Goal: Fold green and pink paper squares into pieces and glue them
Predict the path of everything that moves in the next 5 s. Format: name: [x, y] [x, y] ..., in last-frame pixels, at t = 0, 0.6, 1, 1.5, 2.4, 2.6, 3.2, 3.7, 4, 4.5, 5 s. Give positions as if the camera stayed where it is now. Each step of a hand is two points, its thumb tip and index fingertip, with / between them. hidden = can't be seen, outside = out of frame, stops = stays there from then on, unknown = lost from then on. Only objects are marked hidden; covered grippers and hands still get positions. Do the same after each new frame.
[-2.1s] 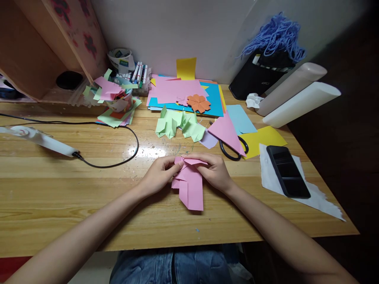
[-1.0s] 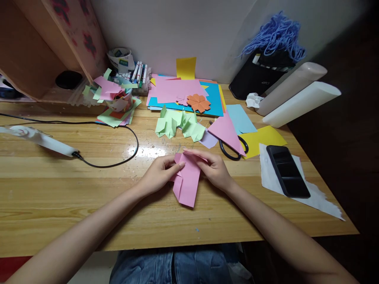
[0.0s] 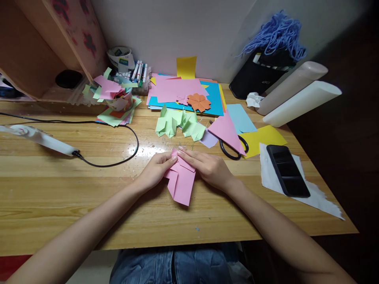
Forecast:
left hand: [182, 158]/[181, 165] [181, 157]/[181, 164] [179, 157]/[179, 163] [180, 157]/[183, 161] [182, 162]/[181, 168] [183, 163]/[179, 170] [184, 165]/[175, 175] [186, 167]/[185, 164] [187, 169]/[184, 149] [189, 172]/[187, 148] [185, 167]/[183, 146]
right hand: [194, 163]/[178, 154] [194, 164]/[178, 154] [198, 159]/[186, 146] [189, 162]/[184, 159] [191, 160]/[187, 164] [191, 165]/[188, 167] [191, 168]/[189, 173] [190, 166]/[185, 168] [189, 163]/[185, 168] [190, 164]/[187, 170] [189, 163]/[192, 175]

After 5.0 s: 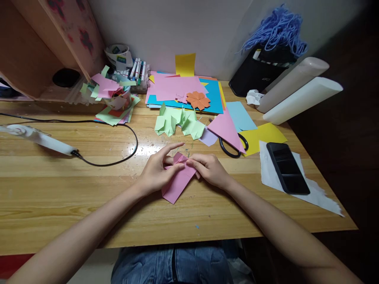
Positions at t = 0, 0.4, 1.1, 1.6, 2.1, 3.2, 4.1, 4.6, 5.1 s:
pink folded paper piece: [179, 178] [182, 177] [178, 167] [182, 148] [180, 158] [179, 162] [181, 165] [181, 167] [181, 172]
left hand: [184, 165]/[182, 144] [185, 162]/[181, 164] [174, 150]/[170, 156] [177, 155]/[174, 148] [181, 158]/[180, 162] [182, 159]/[182, 164] [181, 160]/[178, 170] [183, 164]/[176, 173] [185, 168]/[174, 176]
right hand: [188, 162]/[191, 173] [188, 160]/[188, 162] [184, 166]/[185, 165] [193, 154]/[188, 153] [195, 157]/[184, 142] [193, 158]/[180, 146] [190, 160]/[183, 156] [188, 162]/[186, 163] [186, 164]/[194, 170]

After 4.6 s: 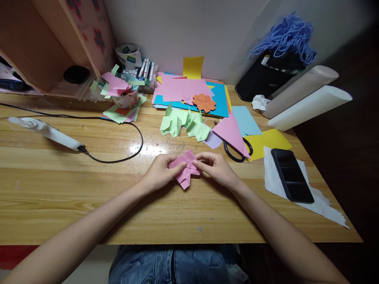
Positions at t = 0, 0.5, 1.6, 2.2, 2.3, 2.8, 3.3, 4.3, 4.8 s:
pink folded paper piece: [185, 168] [186, 173] [183, 164] [183, 172] [185, 173] [185, 170] [181, 160] stops
left hand: [188, 165]/[181, 173] [190, 169]/[178, 176] [189, 164]/[180, 167] [188, 169]/[179, 174] [188, 170]/[177, 174] [189, 170]/[183, 173] [186, 162]/[183, 160] [186, 163]/[182, 156] [182, 162]/[183, 156]
right hand: [194, 163]/[190, 164] [191, 165]/[199, 171] [187, 168]/[190, 169] [189, 166]/[194, 171] [190, 164]/[196, 170] [192, 161]/[197, 168] [192, 160]/[195, 166] [192, 160]/[191, 169] [196, 155]/[194, 169]

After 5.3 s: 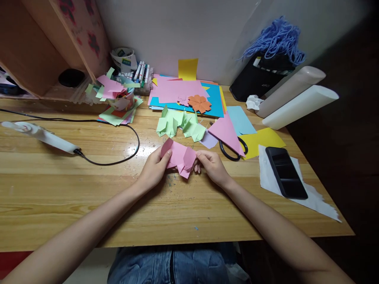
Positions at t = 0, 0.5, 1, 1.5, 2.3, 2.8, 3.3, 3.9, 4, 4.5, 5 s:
pink folded paper piece: [179, 157] [179, 157] [219, 127] [220, 129] [220, 129] [220, 129] [220, 129] hidden hidden hidden hidden
green folded paper piece: [193, 126] [193, 126] [193, 126] [193, 126] [108, 164] [45, 181] [59, 182] [64, 183] [64, 184] [62, 185] [61, 186]
white hot glue gun: [41, 134] [41, 134] [41, 134] [41, 134] [41, 134] [41, 145] [80, 150] [81, 154] [81, 155] [84, 154] [85, 153]
left hand: [173, 152]/[176, 155] [175, 153]/[177, 149] [168, 147]/[167, 145] [167, 150]/[167, 151] [88, 160]/[99, 157] [13, 182]/[28, 178] [34, 179]/[44, 181] [44, 180]/[50, 179] [44, 179]/[51, 180] [42, 180]/[49, 180] [40, 180]/[47, 180]
right hand: [196, 152]/[195, 166] [190, 159]/[189, 160] [231, 128]/[228, 131] [203, 134]/[210, 123] [121, 176]/[121, 148] [46, 157]/[50, 153] [80, 164]/[94, 167] [82, 168]/[94, 172] [82, 168]/[94, 172] [83, 167]/[97, 170] [85, 166]/[92, 167]

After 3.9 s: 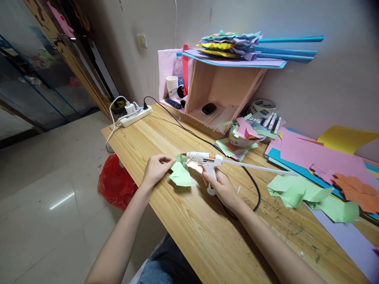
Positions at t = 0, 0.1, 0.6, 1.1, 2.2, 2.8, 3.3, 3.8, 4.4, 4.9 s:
green folded paper piece: [181, 171] [180, 172] [180, 172] [180, 172] [180, 172] [180, 171] [180, 169] [178, 168] [177, 170] [173, 164]
white hot glue gun: [208, 163] [208, 163] [208, 163] [209, 162] [210, 164] [210, 163] [212, 162] [217, 159] stops
left hand: [176, 162]/[174, 162] [176, 162]/[174, 162] [177, 162]/[175, 162] [177, 161]/[174, 161] [177, 161]/[174, 161] [175, 160]/[173, 159] [174, 159]/[173, 157] [171, 158]/[173, 155] [175, 159]/[175, 157] [170, 155]/[168, 154]
right hand: [205, 173]/[204, 180] [204, 173]/[204, 180] [205, 172]/[205, 179] [206, 172]/[203, 174] [206, 172]/[203, 171] [206, 171]/[204, 172] [207, 170]/[207, 174] [212, 166]/[210, 171] stops

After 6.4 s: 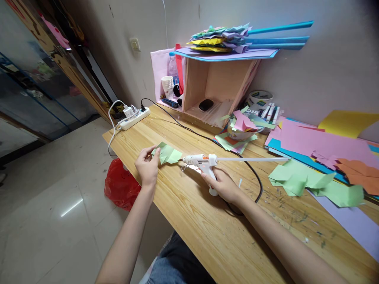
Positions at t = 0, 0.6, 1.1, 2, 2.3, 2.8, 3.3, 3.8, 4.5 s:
green folded paper piece: [169, 154] [169, 154] [161, 156] [180, 158] [182, 161] [185, 164] [186, 165] [185, 165] [184, 170]
white hot glue gun: [204, 164] [206, 162] [196, 136] [190, 143] stops
left hand: [160, 150]/[157, 146] [161, 150]/[158, 147] [153, 149]/[152, 149] [174, 155]/[168, 149] [177, 158]/[172, 150] [180, 162]/[176, 154] [182, 164]/[178, 155] [185, 168]/[182, 157] [186, 172]/[187, 156]
right hand: [202, 173]/[203, 177] [203, 170]/[204, 175] [193, 145]/[194, 149] [192, 163]/[190, 164] [191, 165]/[190, 165] [191, 165]/[190, 166] [190, 166]/[193, 170] [189, 166]/[193, 171] [190, 165]/[189, 170]

